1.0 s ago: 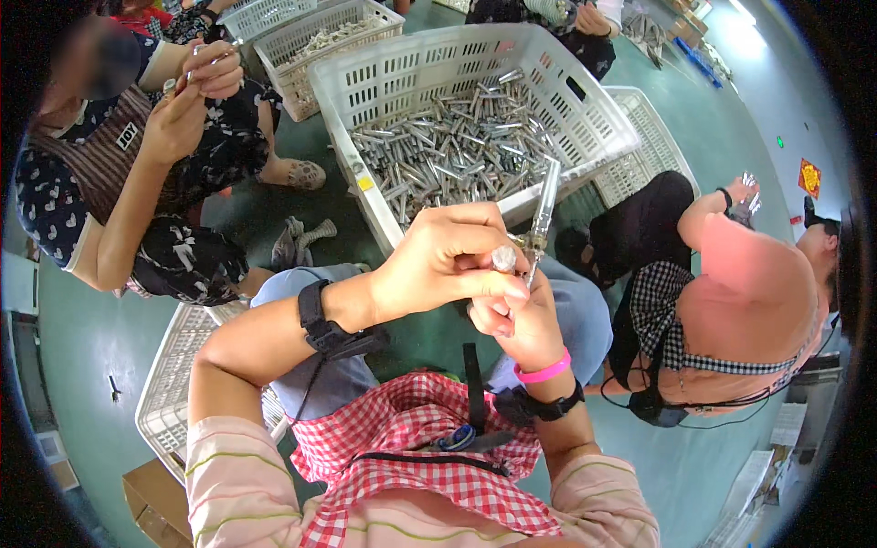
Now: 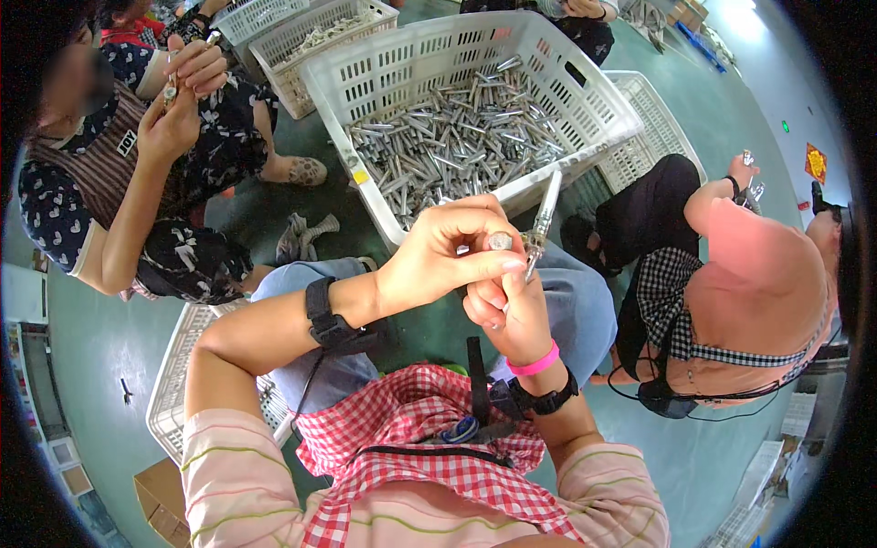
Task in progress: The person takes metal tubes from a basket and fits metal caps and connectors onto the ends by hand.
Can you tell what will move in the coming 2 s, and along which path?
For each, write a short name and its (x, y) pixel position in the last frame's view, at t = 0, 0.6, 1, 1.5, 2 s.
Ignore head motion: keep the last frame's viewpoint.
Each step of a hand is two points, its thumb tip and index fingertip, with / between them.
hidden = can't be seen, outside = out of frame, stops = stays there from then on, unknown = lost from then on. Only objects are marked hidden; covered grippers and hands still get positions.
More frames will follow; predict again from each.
left hand: (513, 265)/(519, 253) (506, 225)/(526, 187) (506, 228)/(519, 229) (509, 257)/(516, 243) (509, 255)/(509, 209)
right hand: (522, 260)/(482, 251) (528, 246)/(490, 251) (510, 253)/(476, 272) (511, 262)/(472, 272) (535, 246)/(498, 246)

